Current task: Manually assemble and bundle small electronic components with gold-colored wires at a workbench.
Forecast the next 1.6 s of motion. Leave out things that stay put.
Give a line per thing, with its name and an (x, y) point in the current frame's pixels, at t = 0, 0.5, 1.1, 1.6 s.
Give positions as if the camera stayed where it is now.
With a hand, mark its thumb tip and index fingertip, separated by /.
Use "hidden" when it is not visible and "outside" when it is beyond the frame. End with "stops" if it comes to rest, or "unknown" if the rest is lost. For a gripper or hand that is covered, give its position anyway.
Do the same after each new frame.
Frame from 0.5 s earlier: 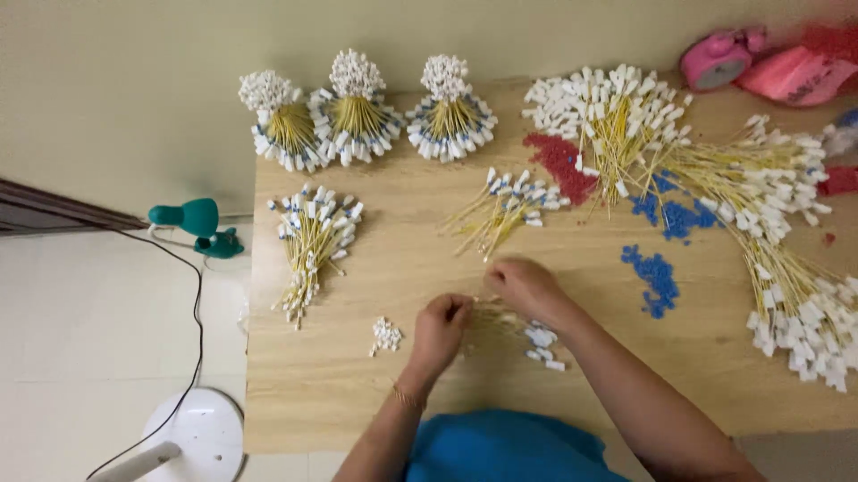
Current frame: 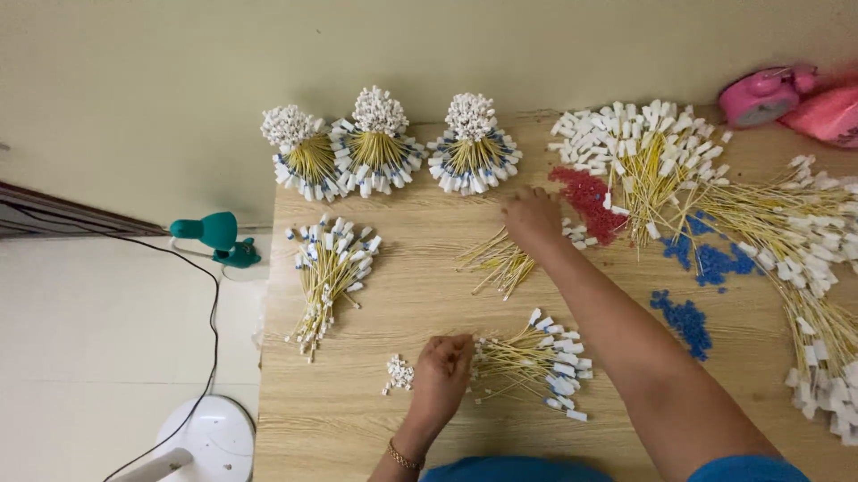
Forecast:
gold wire with white and blue connector: hidden (497, 264) (526, 325) (520, 351)
left hand: (470, 348)/(469, 339) (492, 309)/(478, 275) (487, 344)/(491, 336) (490, 355)/(487, 350)
right hand: (510, 214)/(505, 210) (513, 271)/(512, 260) (561, 321)/(558, 308) (504, 355)/(501, 336)

